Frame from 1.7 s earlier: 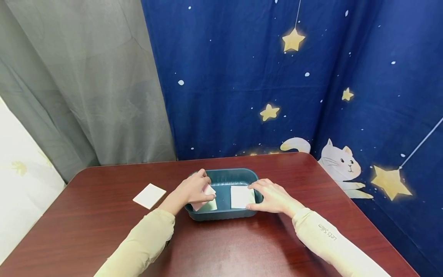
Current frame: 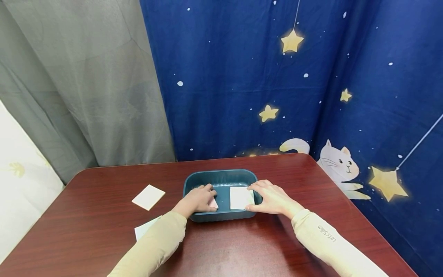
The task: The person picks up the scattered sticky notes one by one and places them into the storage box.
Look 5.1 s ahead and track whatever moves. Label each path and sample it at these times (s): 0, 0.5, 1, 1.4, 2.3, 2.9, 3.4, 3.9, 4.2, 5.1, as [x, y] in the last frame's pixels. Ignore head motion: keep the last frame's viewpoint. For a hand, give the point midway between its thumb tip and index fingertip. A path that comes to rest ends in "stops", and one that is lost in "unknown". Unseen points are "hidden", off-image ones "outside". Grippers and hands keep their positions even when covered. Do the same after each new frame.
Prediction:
blue sticky note pad: [147, 232] [147, 232] [147, 232] [147, 232] [147, 232] [147, 232] [155, 238] stops
left hand: [213, 203] [213, 202] [207, 191] [189, 190] [157, 217] [163, 229] [161, 232] [160, 231] [161, 230] [162, 225]

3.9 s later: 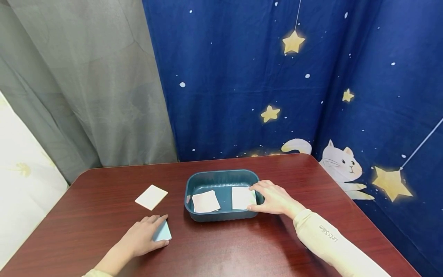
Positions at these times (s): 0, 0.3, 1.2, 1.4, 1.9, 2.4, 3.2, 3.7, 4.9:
blue sticky note pad: [159, 234] [159, 234] [160, 231] [161, 227] [168, 210] [180, 199] [195, 194] [199, 196] [208, 198]
left hand: [163, 230] [164, 229] [165, 224] [165, 220] [173, 204] [185, 194] [200, 190] [204, 193] [213, 196]

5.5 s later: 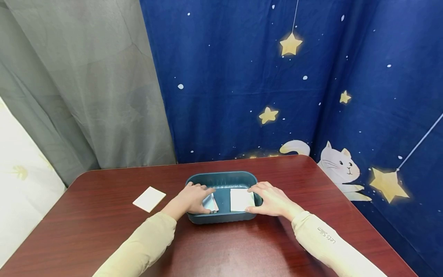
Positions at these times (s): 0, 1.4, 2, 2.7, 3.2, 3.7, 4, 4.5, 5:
left hand: [209, 203] [208, 205] [209, 197] [200, 182] [183, 174] [165, 174] [159, 179] [158, 189] [159, 198]

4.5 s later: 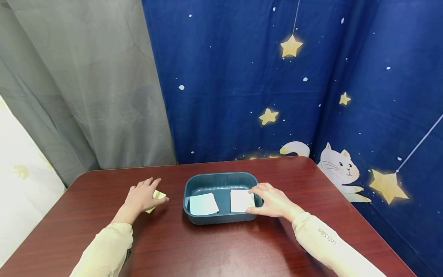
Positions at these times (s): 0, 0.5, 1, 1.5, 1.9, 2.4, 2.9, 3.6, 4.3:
yellow sticky note pad: [154, 199] [154, 199] [154, 197] [153, 196] [152, 196] [154, 196] [157, 196] [164, 183] [179, 176]
left hand: [159, 189] [159, 198] [156, 200] [149, 199] [148, 200] [148, 199] [150, 197] [157, 184] [172, 177]

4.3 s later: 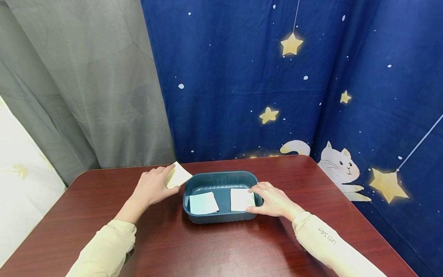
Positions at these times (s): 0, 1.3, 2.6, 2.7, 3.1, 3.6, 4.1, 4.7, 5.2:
yellow sticky note pad: [178, 176] [198, 180] [204, 191] [204, 192] [205, 194] [206, 198] stops
left hand: [172, 176] [194, 180] [200, 193] [199, 193] [201, 195] [202, 199] [202, 201] stops

